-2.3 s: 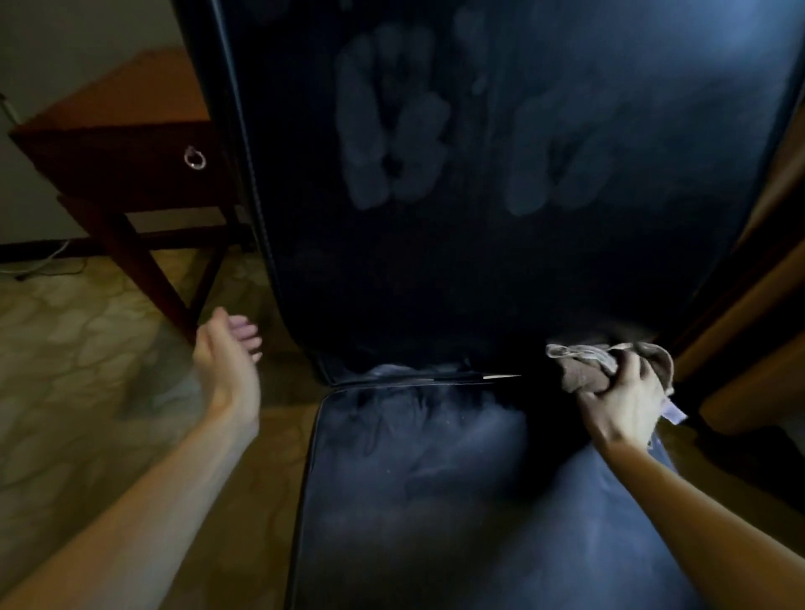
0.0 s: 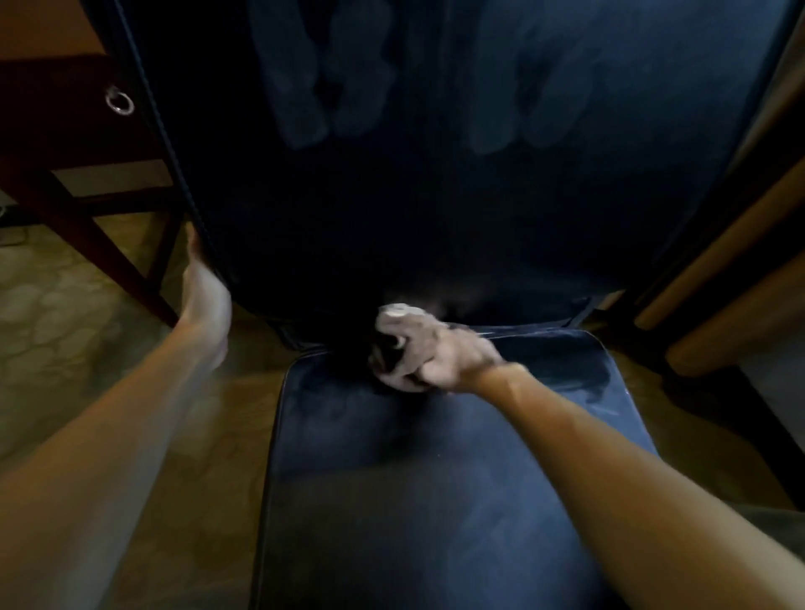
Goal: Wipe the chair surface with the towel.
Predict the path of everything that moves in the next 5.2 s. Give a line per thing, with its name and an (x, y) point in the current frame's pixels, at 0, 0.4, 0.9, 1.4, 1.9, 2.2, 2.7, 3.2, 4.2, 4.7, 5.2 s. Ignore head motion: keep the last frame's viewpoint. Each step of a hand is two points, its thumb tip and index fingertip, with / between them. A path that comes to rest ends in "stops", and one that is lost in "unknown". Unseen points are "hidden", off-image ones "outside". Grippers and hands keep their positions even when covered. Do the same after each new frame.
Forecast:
brown towel: hidden hidden (543, 346) outside outside (506, 135) outside (362, 49) outside outside outside

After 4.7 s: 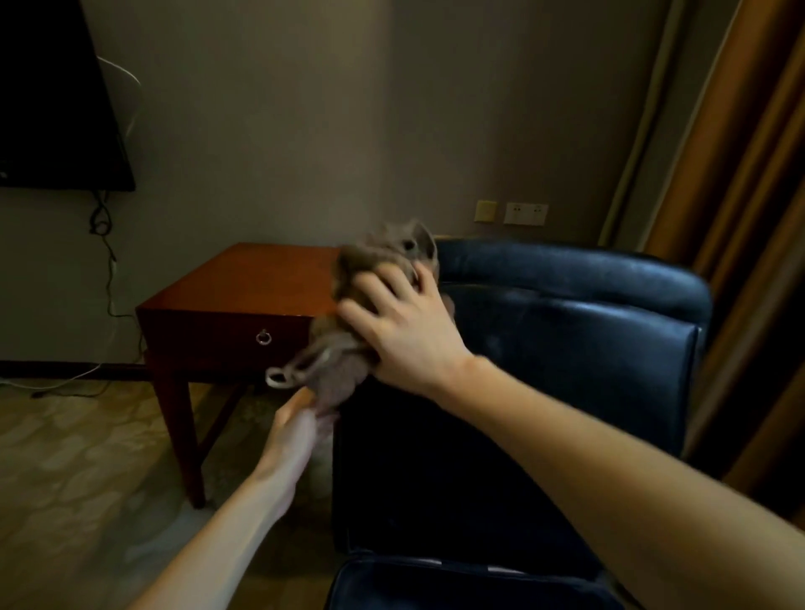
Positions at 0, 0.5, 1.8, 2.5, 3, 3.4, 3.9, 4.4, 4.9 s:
brown towel: (358, 308) (674, 320) (684, 603) outside outside outside outside outside outside
black leather swivel chair: (470, 543) (470, 543) (496, 557) (456, 562) (428, 490) stops
left hand: (317, 390)/(338, 386) (445, 375)/(413, 351) (632, 432)/(623, 376) outside/(599, 601) outside outside outside outside outside/(529, 594)
right hand: (367, 353)/(352, 306) (673, 362)/(681, 303) outside/(675, 591) outside outside outside outside outside outside

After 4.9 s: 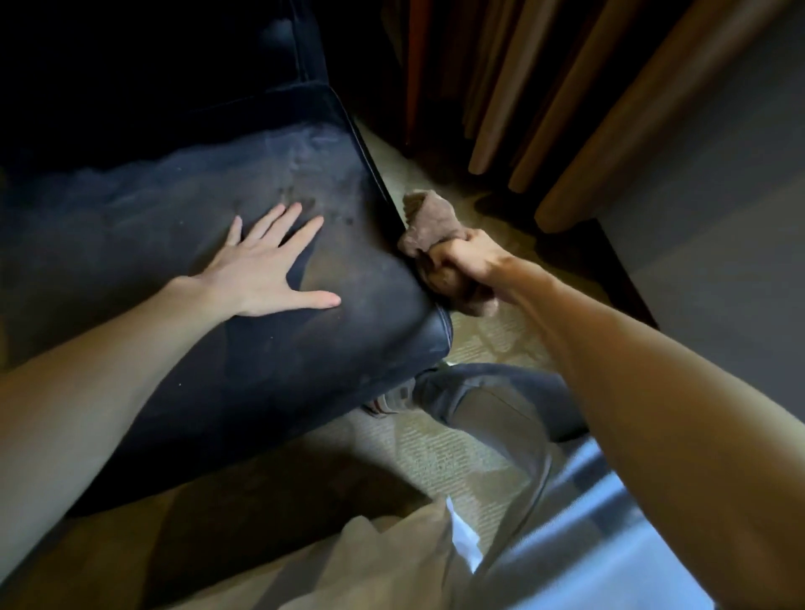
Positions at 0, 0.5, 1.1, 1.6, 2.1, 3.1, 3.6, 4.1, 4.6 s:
brown towel: (438, 239) (428, 233) (457, 298) (398, 331) (465, 294) (387, 307) (292, 405) (353, 314) (229, 394)
black leather swivel chair: (157, 126) (157, 126) (157, 126) (157, 126) (157, 126) (121, 115) (126, 95) (128, 114) (75, 132)
left hand: (340, 299)/(317, 212) (328, 297)/(314, 212) (256, 332)/(237, 252) (223, 353)/(200, 275) (243, 365)/(208, 274) (171, 349)/(140, 269) (102, 376)/(73, 289) (75, 355)/(45, 344) (122, 373)/(93, 378)
right hand: (434, 259)/(432, 257) (425, 263)/(422, 262) (447, 326)/(448, 306) (361, 370)/(405, 329) (439, 324)/(462, 293) (349, 361)/(398, 325) (275, 445)/(313, 392) (320, 364)/(370, 327) (187, 448)/(233, 397)

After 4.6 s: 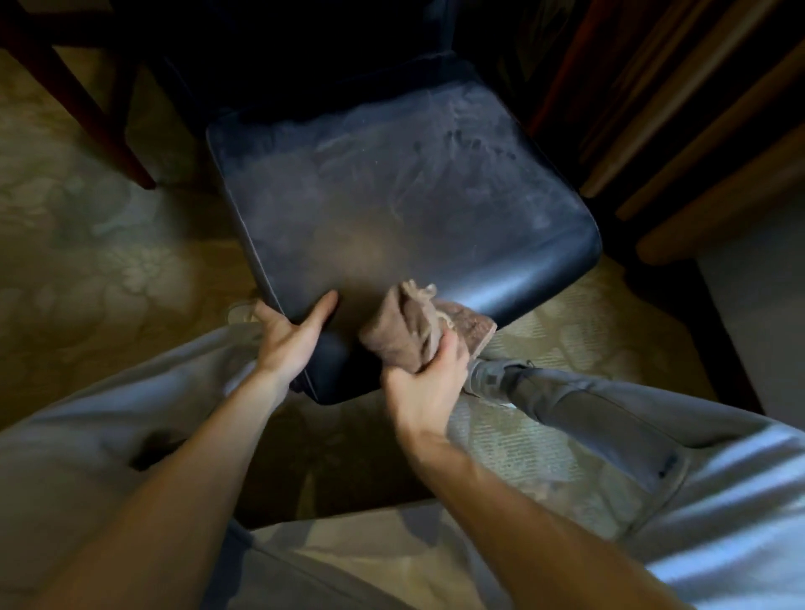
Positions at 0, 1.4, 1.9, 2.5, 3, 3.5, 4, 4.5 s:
brown towel: (421, 327) (554, 317) (586, 330) (576, 344) (525, 281) (609, 267) (385, 328) (551, 284)
black leather swivel chair: (330, 88) (264, 155) (272, 155) (278, 163) (275, 209) (271, 210) (273, 209) (271, 199)
left hand: (332, 292)/(281, 297) (374, 304)/(374, 336) (325, 272)/(320, 298) (324, 271)/(321, 292) (296, 302)/(317, 339) (279, 292)/(309, 311) (285, 292)/(335, 310) (287, 295)/(325, 314)
right hand: (387, 363)/(416, 333) (550, 347)/(548, 324) (567, 357)/(569, 346) (560, 357)/(570, 351) (488, 288)/(517, 295) (590, 282)/(598, 275) (338, 352)/(374, 334) (515, 287)/(541, 298)

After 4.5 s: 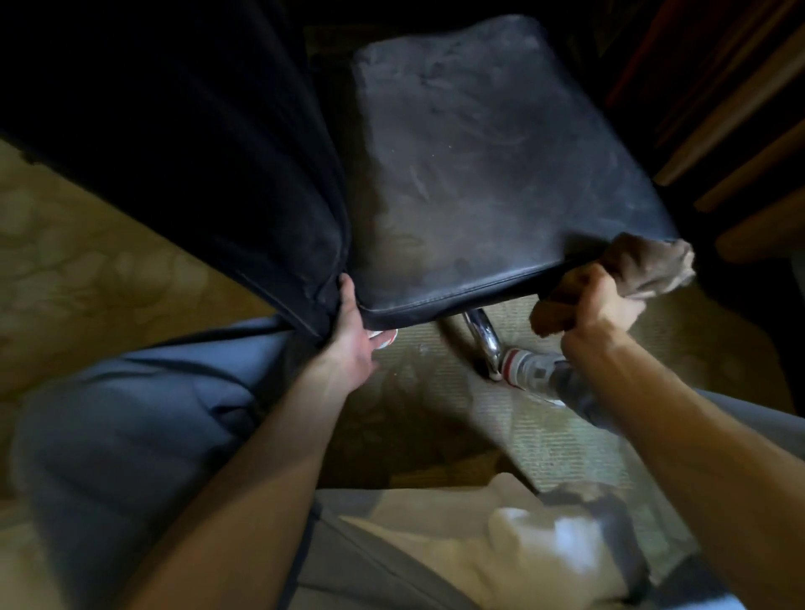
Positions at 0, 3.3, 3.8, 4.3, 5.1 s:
brown towel: (625, 273) (372, 336) (350, 320) (322, 299) hidden
black leather swivel chair: (337, 170) hidden hidden (307, 144) (157, 26)
right hand: (583, 274)/(611, 288) (391, 354)/(386, 329) unknown

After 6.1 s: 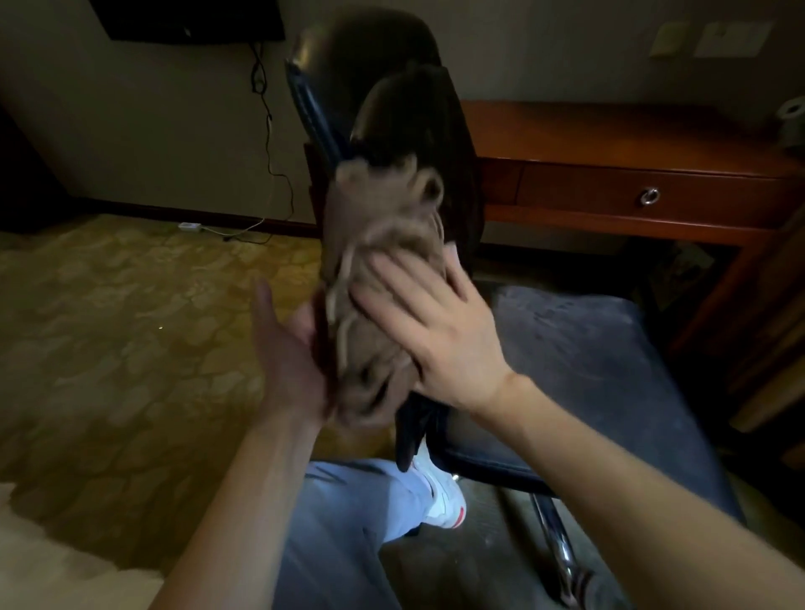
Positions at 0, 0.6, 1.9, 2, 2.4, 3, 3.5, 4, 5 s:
brown towel: (375, 287) (465, 399) (381, 421) (390, 436) (500, 375) (465, 439) (589, 418) (640, 426) (774, 357)
black leather swivel chair: (472, 340) (464, 325) (457, 330) (456, 331) (459, 328) (471, 336) (472, 324) (516, 301) (542, 314)
left hand: (269, 274)/(362, 264) (290, 302)/(347, 298) unknown
right hand: (371, 334)/(364, 279) (467, 402)/(464, 362) (372, 440)/(376, 403) (388, 457)/(390, 423) (491, 371)/(500, 365) (475, 454)/(469, 424) (595, 425)/(590, 407) (642, 432)/(644, 411) (740, 359)/(790, 342)

